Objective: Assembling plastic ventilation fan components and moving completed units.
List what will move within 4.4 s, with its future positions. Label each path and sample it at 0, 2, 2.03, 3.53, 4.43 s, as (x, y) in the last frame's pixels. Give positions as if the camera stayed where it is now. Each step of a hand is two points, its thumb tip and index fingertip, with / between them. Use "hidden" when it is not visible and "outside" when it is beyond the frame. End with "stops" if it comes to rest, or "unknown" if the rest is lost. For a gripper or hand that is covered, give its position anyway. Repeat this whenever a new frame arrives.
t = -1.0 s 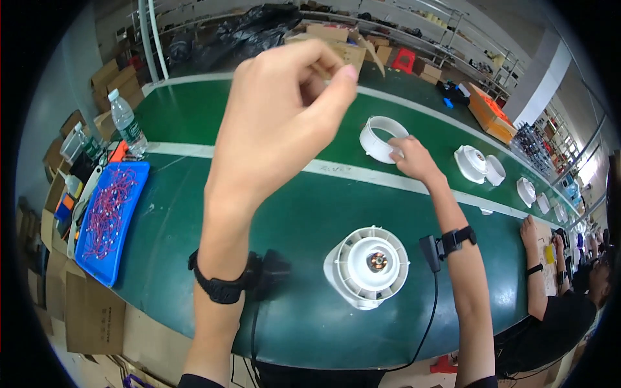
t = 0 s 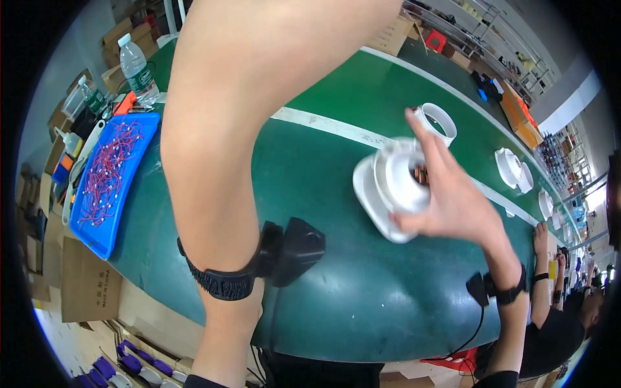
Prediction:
left hand: outside (154, 371)/(152, 365) (144, 373)/(142, 367) unknown
right hand: (400, 214)/(411, 112) (226, 294)/(209, 285) (230, 296)/(212, 287) unknown

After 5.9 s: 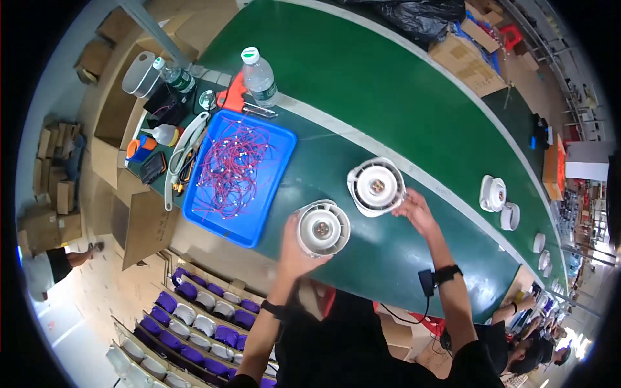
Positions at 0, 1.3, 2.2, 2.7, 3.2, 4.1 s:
white fan housing: (323, 229) hidden hidden (297, 210) stops
white fan housing: (376, 186) hidden hidden (323, 156) stops
white fan housing: outside outside outside (174, 374) (328, 265) (343, 245)
white fan housing: outside outside (167, 381) (184, 314) (385, 203) (361, 201)
left hand: (329, 254)/(295, 212) outside outside (204, 374)/(167, 378) (334, 284)/(296, 244) (285, 297)/(278, 282)
right hand: (400, 199)/(395, 194) (166, 364)/(172, 358) (170, 368)/(173, 367) (208, 318)/(200, 305) (411, 210)/(405, 209) (364, 239)/(375, 235)

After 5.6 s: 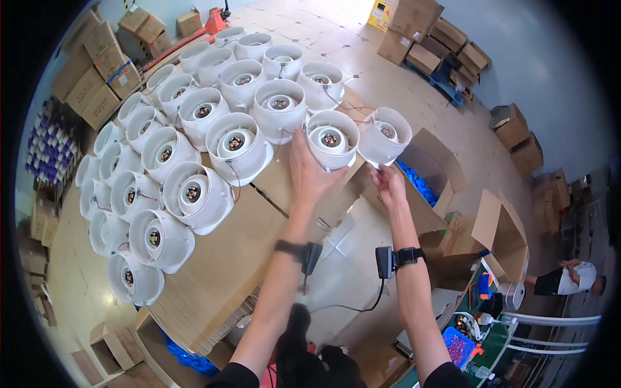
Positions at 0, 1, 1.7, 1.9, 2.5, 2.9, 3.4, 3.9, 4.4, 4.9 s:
white fan housing: (332, 139) (339, 162) (450, 304) outside outside outside outside outside stops
white fan housing: (384, 136) (456, 269) outside outside outside outside outside stops
white plastic ring with wire: (387, 130) (377, 258) (377, 258) (377, 258) (377, 258) (377, 258) (377, 258) (377, 258) (377, 258) (370, 248)
left hand: (341, 167)/(293, 128) (340, 184)/(294, 142) (417, 322)/(429, 255) outside/(452, 350) outside outside outside outside (357, 311)/(355, 309) (358, 259)/(359, 256)
right hand: (378, 166)/(374, 163) (433, 286)/(435, 276) outside outside outside outside outside outside outside outside

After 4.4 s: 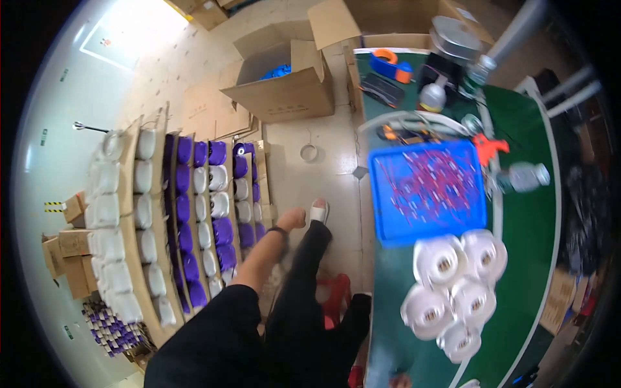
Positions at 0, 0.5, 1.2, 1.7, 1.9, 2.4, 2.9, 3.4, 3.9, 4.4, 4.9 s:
white plastic ring with wire: (310, 152) (290, 156) (291, 231) outside outside outside (471, 361) hidden hidden hidden hidden
left hand: (296, 223)/(297, 222) (295, 173)/(296, 170) (262, 266)/(284, 254) outside (449, 386)/(460, 367) (459, 379)/(466, 366) (419, 373)/(423, 368) (325, 301)/(333, 292) (137, 309)/(134, 308) (143, 324)/(131, 335) (140, 324)/(128, 334)
right hand: (405, 379)/(403, 378) (411, 322)/(413, 321) (285, 298)/(294, 283) outside outside outside/(444, 387) (462, 356)/(461, 355) (440, 361)/(432, 360) (272, 305)/(272, 305) (139, 289)/(141, 286) (134, 287)/(129, 287)

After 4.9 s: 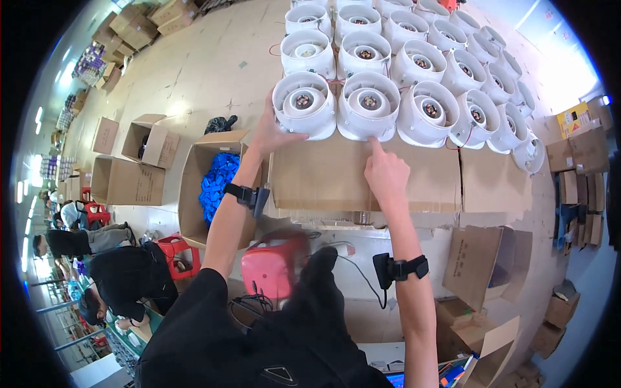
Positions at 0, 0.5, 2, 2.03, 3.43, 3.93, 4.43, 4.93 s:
white fan housing: (304, 105) (294, 159) (308, 159) (318, 164) outside (223, 380) (224, 386) outside
white fan housing: (369, 105) (374, 165) (386, 221) (394, 235) (195, 351) (207, 352) (203, 361) (203, 361)
left hand: (308, 137)/(281, 86) (288, 195)/(277, 151) (294, 180)/(285, 146) (295, 178)/(286, 143) (224, 375)/outside (225, 367)/(234, 384) (234, 370)/(240, 385) (241, 376)/(241, 383)
right hand: (375, 160)/(374, 140) (397, 207)/(400, 193) (391, 250)/(385, 240) (393, 259)/(389, 247) (190, 341)/(194, 341) (199, 344)/(200, 341) (214, 371)/(213, 370) (225, 383)/(223, 382)

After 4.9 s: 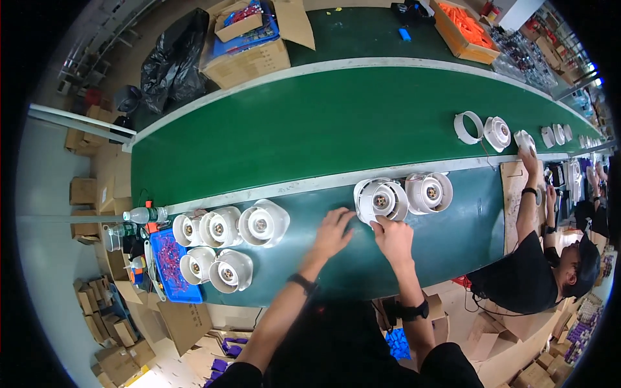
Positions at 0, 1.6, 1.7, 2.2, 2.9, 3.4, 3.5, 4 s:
white fan housing: (380, 201) (293, 136) stops
left hand: (350, 230)/(349, 212) (314, 248)/(314, 242) (309, 255)/(308, 251) outside outside outside outside outside
right hand: (374, 223)/(379, 223) (343, 216)/(349, 221) (338, 229)/(347, 235) (255, 301)/(258, 303) outside outside outside outside

